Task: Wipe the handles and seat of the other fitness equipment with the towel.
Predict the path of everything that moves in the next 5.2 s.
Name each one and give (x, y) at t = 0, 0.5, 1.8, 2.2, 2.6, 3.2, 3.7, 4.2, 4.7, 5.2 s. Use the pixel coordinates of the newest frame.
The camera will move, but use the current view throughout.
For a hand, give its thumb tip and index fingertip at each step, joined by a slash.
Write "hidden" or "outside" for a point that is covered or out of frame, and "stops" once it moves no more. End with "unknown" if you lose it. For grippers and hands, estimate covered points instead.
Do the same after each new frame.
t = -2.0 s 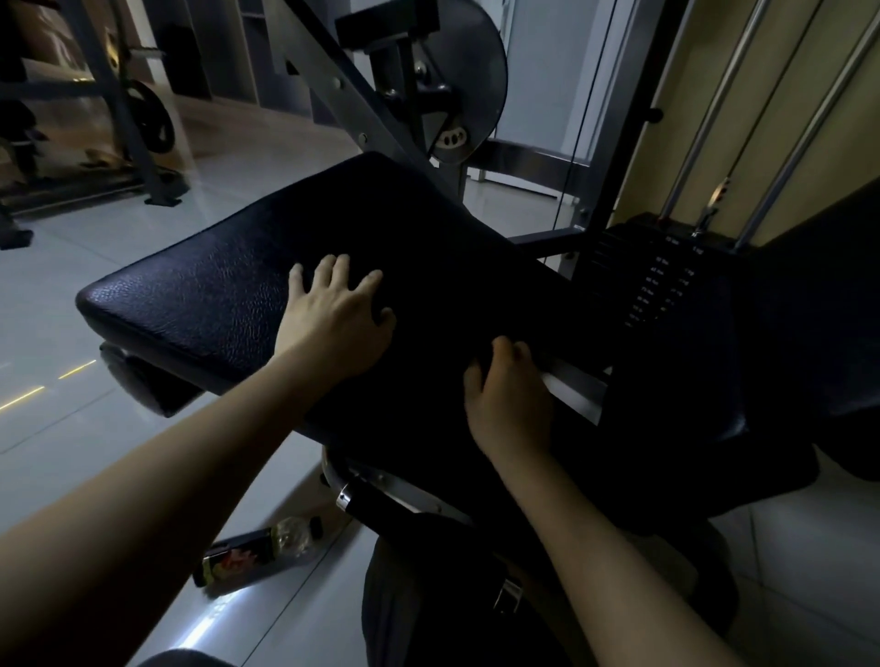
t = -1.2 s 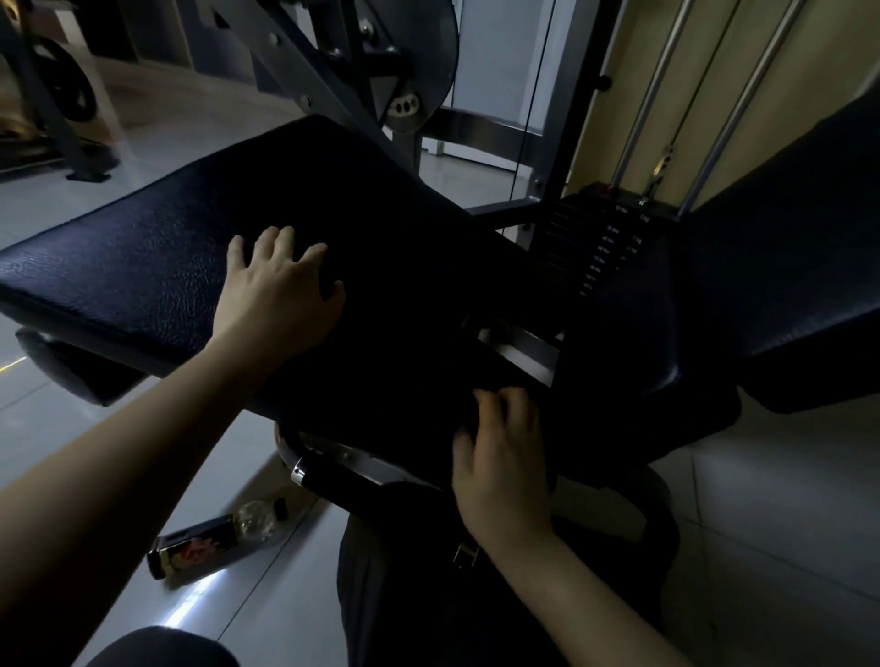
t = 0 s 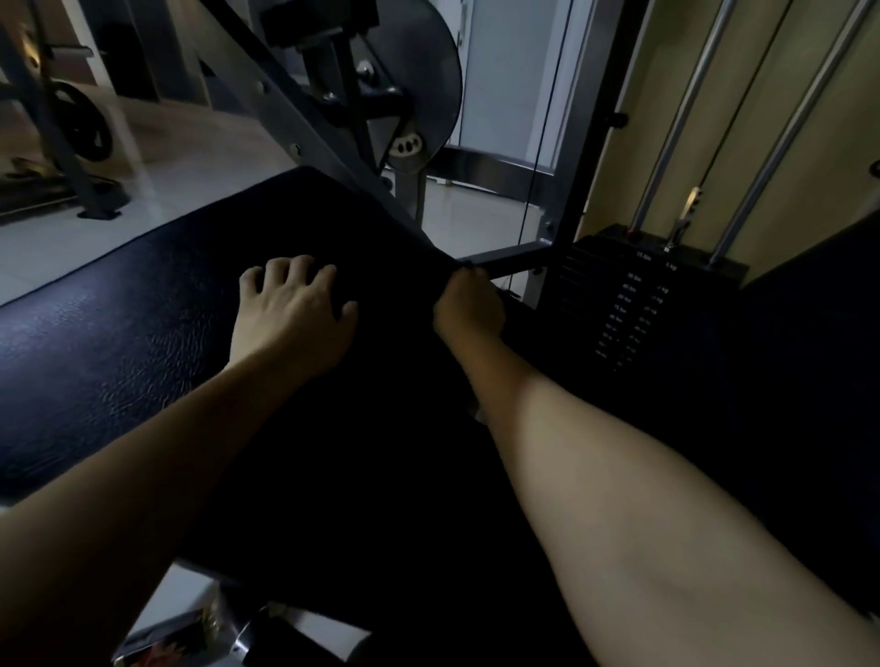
dark red towel: (451, 275) (382, 250) hidden hidden (519, 288) (538, 297) (457, 258) (477, 268) (447, 252) (335, 169)
left hand: (356, 296)/(335, 265) (366, 302)/(337, 273) (363, 280)/(333, 256) (365, 278)/(335, 252) (365, 274)/(335, 251) (366, 276)/(335, 248) stops
right hand: (455, 295)/(458, 285) (392, 268)/(390, 254) (555, 347)/(575, 339) (584, 322)/(596, 319) (516, 292)/(527, 295) (544, 304)/(544, 314) (454, 241)/(467, 253) (477, 252)/(483, 262) (437, 242)/(455, 255) (337, 167)/(338, 179)

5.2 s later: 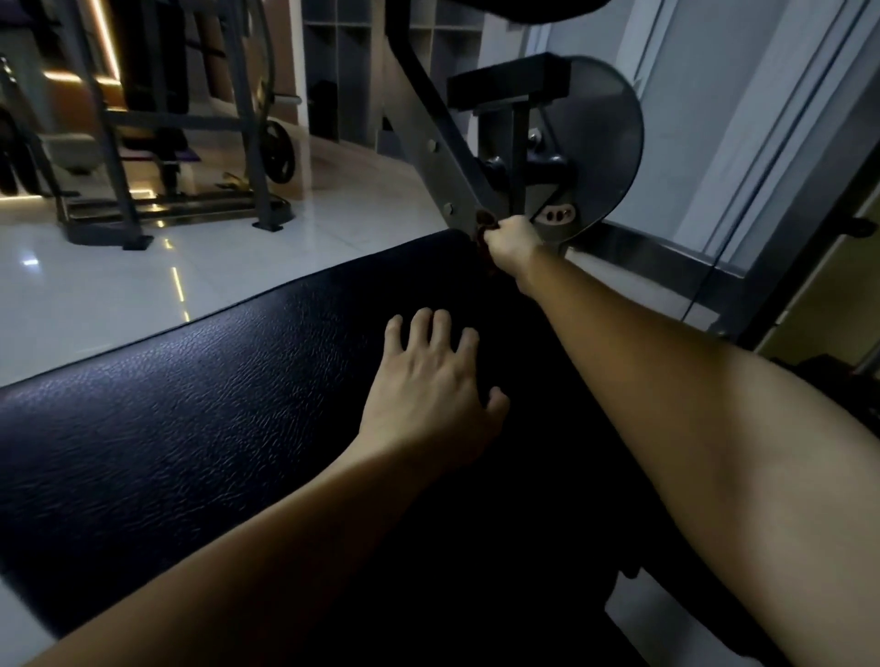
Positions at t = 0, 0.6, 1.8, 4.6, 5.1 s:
dark red towel: (485, 237) (467, 230) (336, 260) (432, 247) (387, 266)
left hand: (502, 379)/(472, 326) (502, 380)/(471, 314) (497, 387)/(467, 329) (419, 250)/(406, 256) unknown
right hand: (489, 235)/(485, 247) (466, 231)/(470, 241) (351, 248)/(335, 255) (492, 284)/(493, 280) (436, 307)/(461, 297)

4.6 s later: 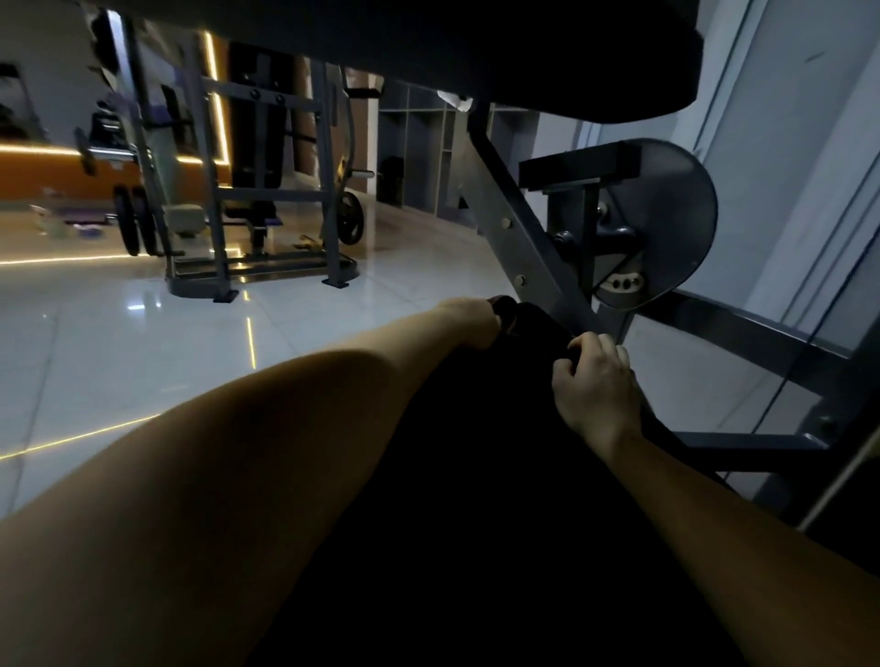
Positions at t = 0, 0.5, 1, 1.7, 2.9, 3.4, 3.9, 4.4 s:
dark red towel: (506, 319) (466, 338) (412, 363) (394, 376) (168, 554) (181, 596) outside outside
right hand: (568, 358)/(569, 354) (516, 382)/(538, 371) (459, 415)/(476, 378) (453, 411)/(475, 383) (445, 420)/(468, 387) (448, 422)/(474, 388) (441, 457)/(475, 412) outside

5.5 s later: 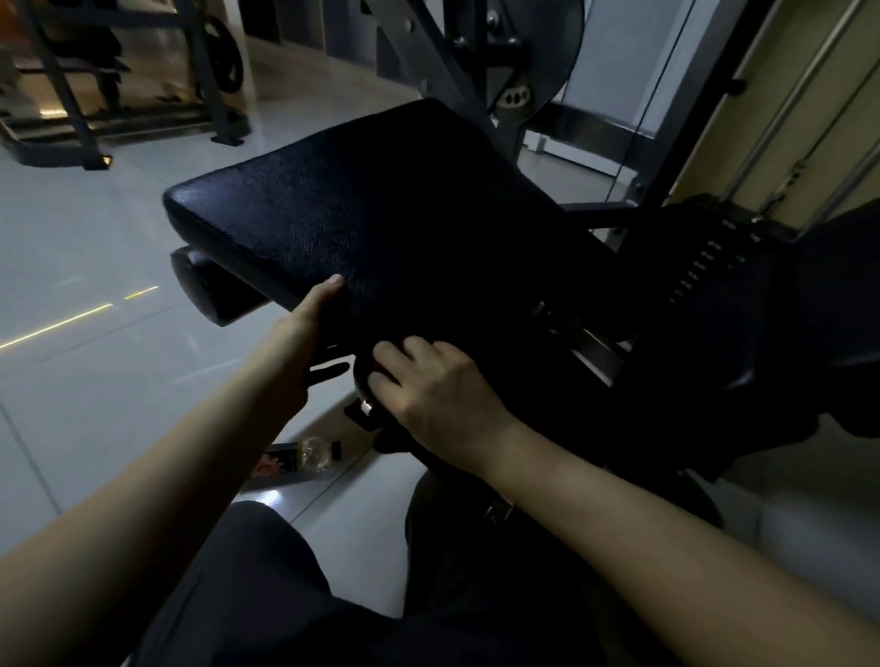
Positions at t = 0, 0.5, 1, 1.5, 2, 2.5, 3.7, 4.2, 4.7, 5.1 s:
dark red towel: (385, 385) (376, 385) (556, 472) (560, 474) (494, 430) (484, 440) (522, 322) (546, 322) hidden hidden
left hand: (352, 279)/(363, 305) (345, 282)/(360, 312) (346, 277)/(359, 300) (367, 302)/(366, 313) (366, 306)/(363, 314) (367, 308)/(365, 316) (364, 310)/(366, 321) (447, 262)/(415, 223) (451, 259)/(430, 212) (453, 260)/(430, 214)
right hand: (401, 374)/(395, 379) (395, 370)/(389, 373) (535, 492)/(528, 458) (538, 501)/(539, 479) (492, 445)/(480, 433) (476, 465)/(466, 435) (503, 342)/(529, 310) (543, 325)/(550, 339) (592, 276)/(599, 280) (547, 276)/(562, 276)

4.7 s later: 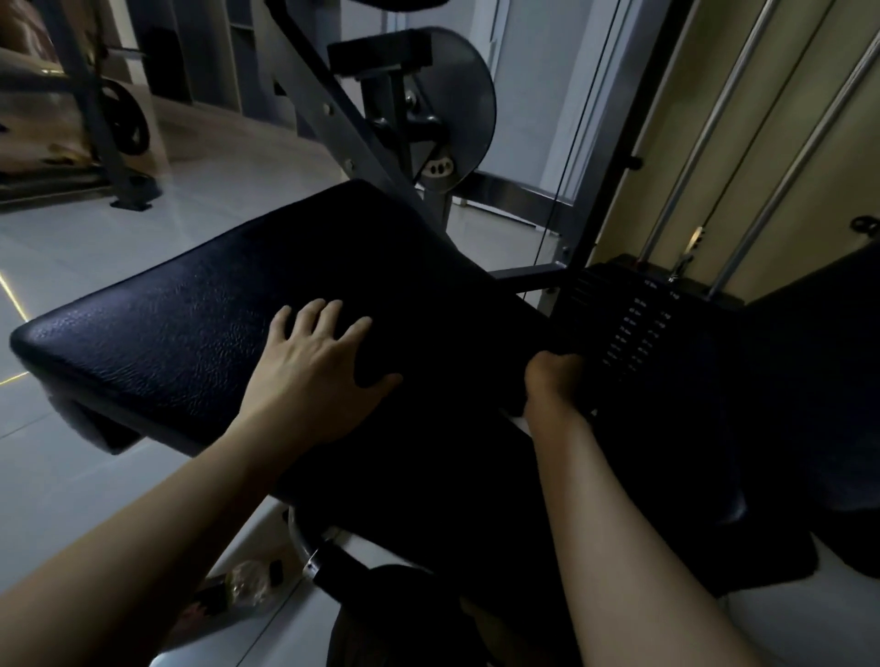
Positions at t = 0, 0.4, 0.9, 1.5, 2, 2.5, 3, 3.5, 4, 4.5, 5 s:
dark red towel: hidden hidden hidden hidden hidden hidden hidden (450, 459) (516, 473) (482, 463) (565, 390)
left hand: (398, 372)/(368, 313) (400, 372)/(368, 315) (400, 372)/(370, 318) (399, 371)/(369, 315) (394, 375)/(366, 316) (395, 372)/(368, 318) (394, 371)/(368, 319) (395, 372)/(365, 316) (370, 355)/(364, 320) (357, 361)/(381, 349) (552, 426)/(579, 399)
right hand: (544, 361)/(550, 360) (498, 363)/(512, 357) (500, 363)/(508, 361) (482, 396)/(489, 408) (514, 438)/(518, 444) (517, 356)/(514, 364) (567, 375)/(554, 391) (414, 466)/(439, 486) (492, 470)/(521, 492) (461, 464)/(481, 482) (545, 380)/(544, 396)

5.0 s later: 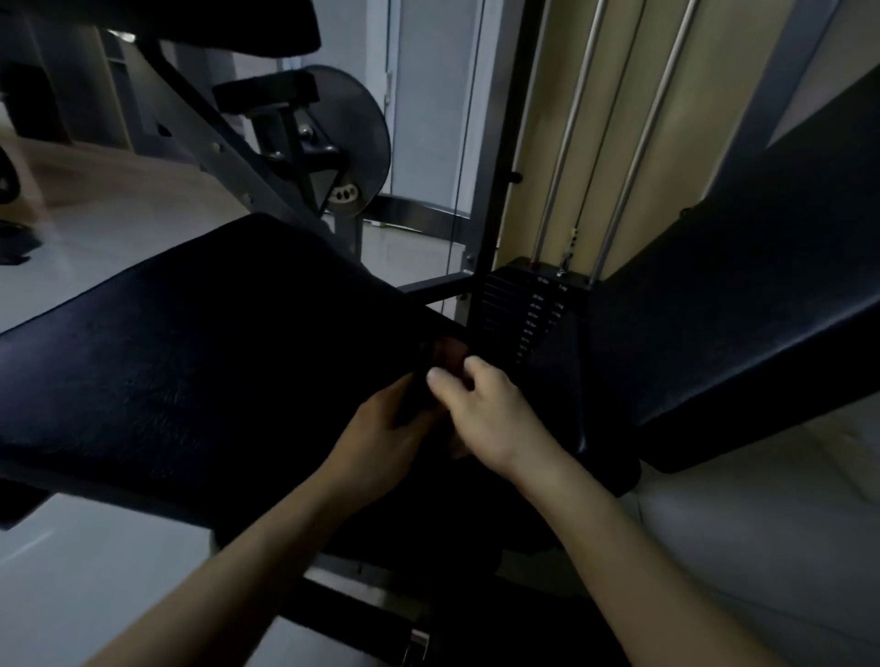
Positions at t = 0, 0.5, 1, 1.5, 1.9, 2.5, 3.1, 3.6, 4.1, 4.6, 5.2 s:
dark red towel: (445, 374) (544, 352) (570, 380) (549, 321) (626, 268) outside outside (618, 307) (778, 255) outside (696, 343)
left hand: (441, 406)/(456, 379) (553, 371)/(550, 382) (595, 399)/(574, 370) (582, 289)/(579, 314) (690, 245)/(669, 242) outside outside (684, 280)/(626, 306) (791, 278)/(728, 242) outside (771, 353)/(719, 358)
right hand: (424, 367)/(433, 383) (576, 344)/(584, 354) (610, 361)/(601, 364) (808, 204)/(799, 205) outside outside outside outside outside outside outside

